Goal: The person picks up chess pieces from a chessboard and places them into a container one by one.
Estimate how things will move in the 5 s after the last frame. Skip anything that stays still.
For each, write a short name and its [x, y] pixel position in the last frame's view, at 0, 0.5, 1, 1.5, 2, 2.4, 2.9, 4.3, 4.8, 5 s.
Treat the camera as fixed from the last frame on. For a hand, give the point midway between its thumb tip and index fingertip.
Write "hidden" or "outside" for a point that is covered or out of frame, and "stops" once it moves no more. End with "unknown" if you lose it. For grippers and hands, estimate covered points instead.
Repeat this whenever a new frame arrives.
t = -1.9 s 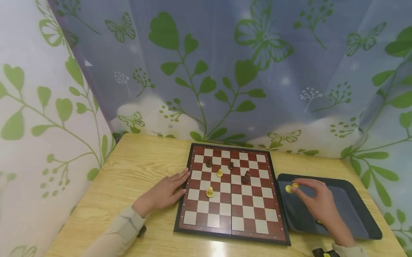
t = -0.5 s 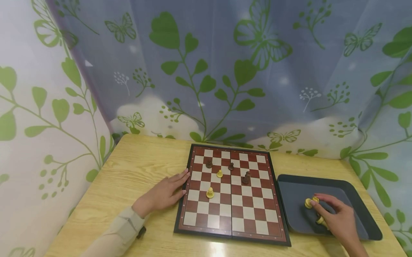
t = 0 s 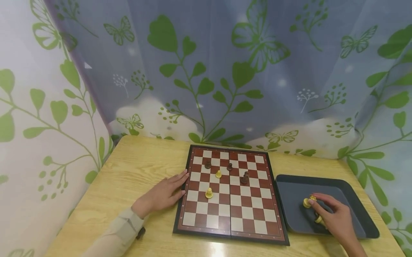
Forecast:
cream chess queen: [309, 202] [308, 203] [307, 203] [306, 203] [297, 206] stops
right hand: [304, 194] [303, 194] [303, 194] [301, 195] [300, 194] [287, 188] [256, 171] [243, 172] [242, 173] [243, 169]

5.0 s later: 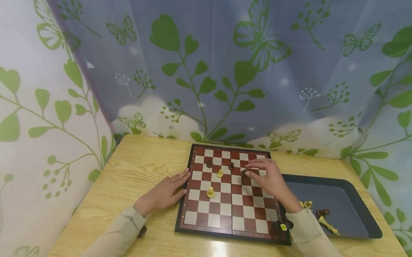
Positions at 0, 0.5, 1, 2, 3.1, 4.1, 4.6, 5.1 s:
tall dark brown chess piece: [245, 173] [254, 180] [271, 186] [293, 196] [313, 199] [326, 203] [327, 203] [322, 203]
right hand: [245, 168] [253, 175] [268, 182] [291, 187] [311, 189] [322, 192] [323, 193] [321, 190]

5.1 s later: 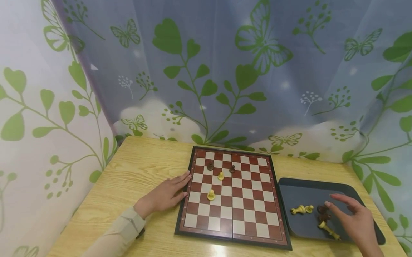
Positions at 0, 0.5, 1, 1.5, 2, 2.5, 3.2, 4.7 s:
cream chess bishop: [211, 195] [211, 195] [211, 195] [211, 195] [211, 195] [211, 195] [211, 194] [225, 195]
right hand: [322, 194] [295, 184] [252, 174] [218, 183] [212, 189] [212, 189] [209, 191] [224, 189]

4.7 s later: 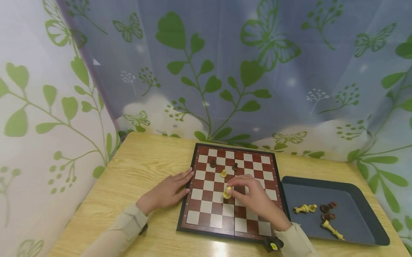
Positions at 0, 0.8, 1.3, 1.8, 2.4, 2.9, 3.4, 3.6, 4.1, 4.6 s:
cream chess bishop: [227, 193] [244, 194] [264, 199] [286, 201] [309, 204] [316, 200] [321, 199] [323, 199] [328, 201] [320, 215]
right hand: [226, 187] [244, 189] [262, 194] [285, 196] [307, 197] [313, 193] [317, 192] [320, 192] [325, 193] [331, 194]

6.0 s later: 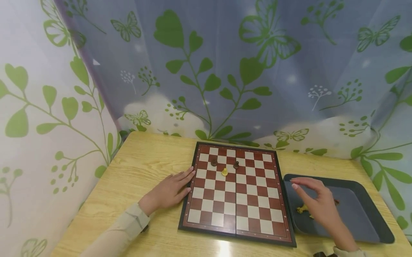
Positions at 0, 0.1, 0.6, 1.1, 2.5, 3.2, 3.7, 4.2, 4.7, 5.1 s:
dark brown chess pawn: [236, 165] [236, 165] [236, 165] [236, 165] [236, 165] [236, 164] [235, 164] [242, 167] [248, 168] [253, 169]
right hand: [288, 180] [282, 178] [261, 170] [244, 165] [234, 161] [234, 159] [234, 161] [241, 165] [246, 163] [252, 164]

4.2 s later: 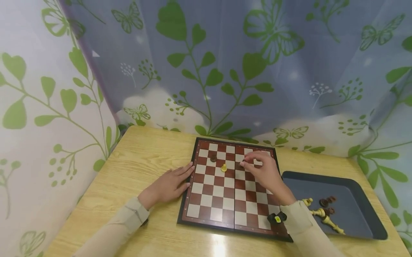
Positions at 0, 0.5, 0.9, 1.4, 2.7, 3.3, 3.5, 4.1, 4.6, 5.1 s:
dark brown chess pawn: [241, 163] [247, 164] [253, 166] [266, 170] [310, 188] [324, 197] [324, 199] [323, 203] [323, 203] [316, 206]
right hand: [241, 161] [246, 159] [252, 161] [264, 164] [308, 182] [321, 189] [322, 192] [321, 194] [322, 196] [320, 184]

